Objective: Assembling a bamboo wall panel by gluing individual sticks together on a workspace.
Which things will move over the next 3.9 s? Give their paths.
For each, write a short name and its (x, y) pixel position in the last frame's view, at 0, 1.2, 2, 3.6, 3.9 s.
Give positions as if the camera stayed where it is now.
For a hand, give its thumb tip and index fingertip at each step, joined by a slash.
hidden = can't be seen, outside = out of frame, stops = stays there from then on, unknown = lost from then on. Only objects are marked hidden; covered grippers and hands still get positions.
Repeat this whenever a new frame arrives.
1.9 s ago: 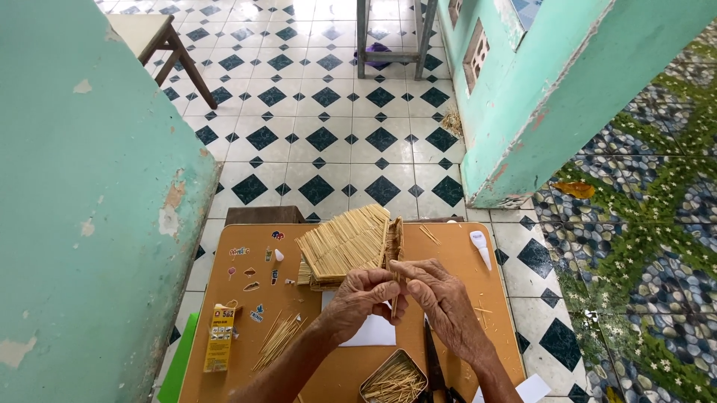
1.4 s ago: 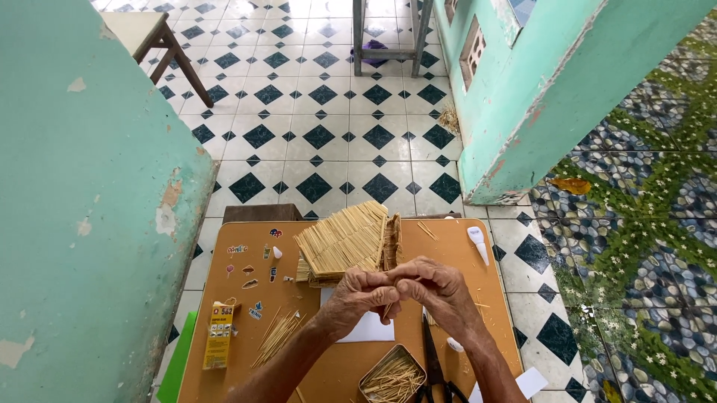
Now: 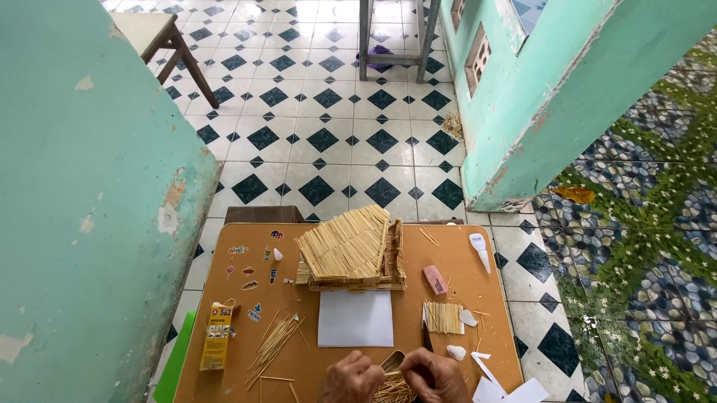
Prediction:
small bundle of thin bamboo sticks: (393, 373) (391, 379) (394, 365) (407, 341) (429, 331)
left hand: (378, 368)/(373, 379) (376, 376)/(368, 382) (392, 374)/(389, 360) (391, 353)/(400, 363) unknown
right hand: (402, 368)/(399, 371) (397, 386)/(398, 359) (401, 369)/(398, 363) (410, 336)/(402, 332) (435, 330)/(432, 325)

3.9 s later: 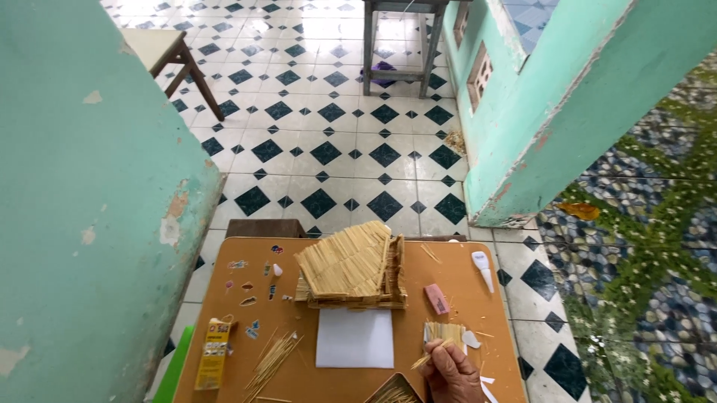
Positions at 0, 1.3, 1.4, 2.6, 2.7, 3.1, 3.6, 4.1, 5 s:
small bundle of thin bamboo sticks: (430, 354) (421, 371) (420, 374) outside outside outside outside (399, 400) (347, 371)
right hand: (436, 353)/(433, 347) (429, 366)/(420, 361) (427, 369)/(418, 365) outside/(401, 394) outside/(402, 391) outside/(398, 388) outside/(400, 399) (407, 393)/(401, 387) (370, 371)/(377, 373)

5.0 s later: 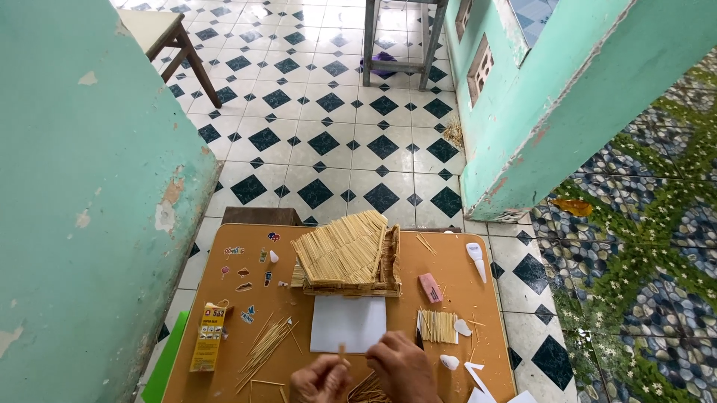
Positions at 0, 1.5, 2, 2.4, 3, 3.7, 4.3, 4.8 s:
small bundle of thin bamboo sticks: (342, 356) (341, 333) (342, 334) (354, 342) (392, 352) (397, 347) (400, 339) (384, 333)
left hand: (345, 366)/(350, 366) (345, 344)/(352, 338) (347, 341)/(350, 341) (356, 351)/(360, 352) (389, 362)/(395, 370) (392, 351)/(399, 352) (396, 350)/(396, 351) (379, 348)/(384, 354)
right hand: (364, 356)/(371, 358) (370, 356)/(375, 354) (387, 363)/(385, 361) (383, 393)/(392, 390) (393, 363)/(382, 338) (403, 332)/(399, 330) (399, 348)/(397, 325) (379, 399)/(380, 379)

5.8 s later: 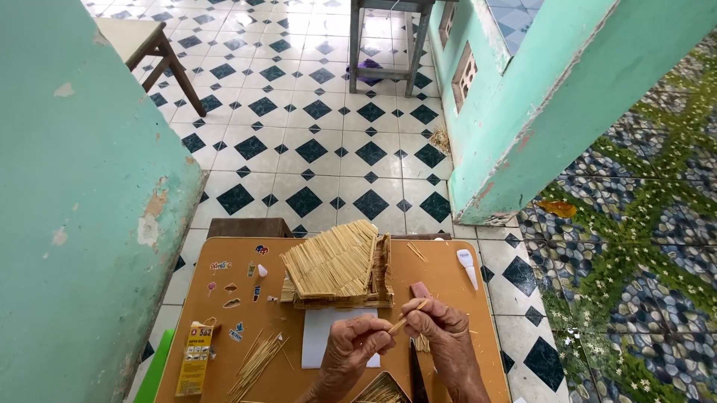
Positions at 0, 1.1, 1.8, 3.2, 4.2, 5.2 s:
small bundle of thin bamboo sticks: (404, 319) (393, 332) (386, 391) hidden hidden (385, 366)
left hand: (390, 332)/(394, 332) (397, 346)/(396, 352) (378, 400)/outside (252, 353)/(244, 350) (261, 358)/(255, 354) (382, 375)/(383, 378)
right hand: (410, 313)/(403, 316) (392, 336)/(395, 340) (389, 394)/(391, 385) (382, 402)/(387, 392) (381, 400)/(386, 394) (388, 366)/(385, 359)

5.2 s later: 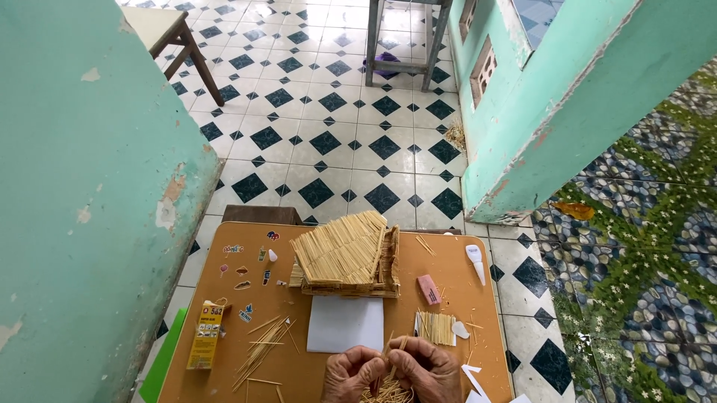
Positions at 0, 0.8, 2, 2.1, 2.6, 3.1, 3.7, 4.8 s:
small bundle of thin bamboo sticks: (389, 353) (409, 312) (412, 313) (410, 315) (398, 316) (399, 303) (410, 297) (457, 269)
left hand: (385, 361)/(386, 364) (404, 325)/(407, 322) (323, 332)/(328, 330) (283, 326)/(284, 324) (268, 332)/(265, 322) (391, 320)/(395, 319) (411, 315)/(409, 310) (417, 305)/(420, 310)
right hand: (392, 352)/(389, 346) (409, 310)/(403, 312) (417, 305)/(410, 308) (418, 307)/(409, 307) (402, 312)/(395, 315) (398, 306)/(395, 310) (405, 306)/(404, 294) (446, 270)/(449, 264)

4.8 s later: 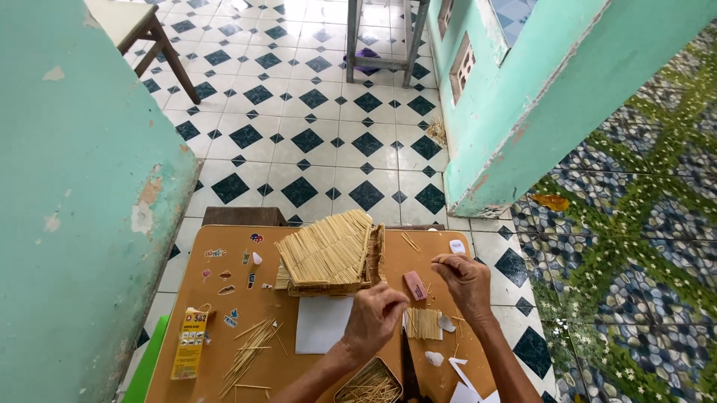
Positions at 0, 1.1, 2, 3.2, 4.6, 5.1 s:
small bundle of thin bamboo sticks: (441, 264) (444, 269) (398, 316) (402, 315) (379, 315) hidden
left hand: (404, 301)/(406, 307) (412, 324)/(413, 323) (387, 337)/(390, 337) (387, 326)/(391, 308) (376, 319)/(379, 310) (387, 317)/(386, 317)
right hand: (431, 266)/(433, 260) (437, 271)/(438, 266) (393, 326)/(386, 324) (382, 340)/(382, 339) (375, 324)/(376, 317) (383, 323)/(384, 319)

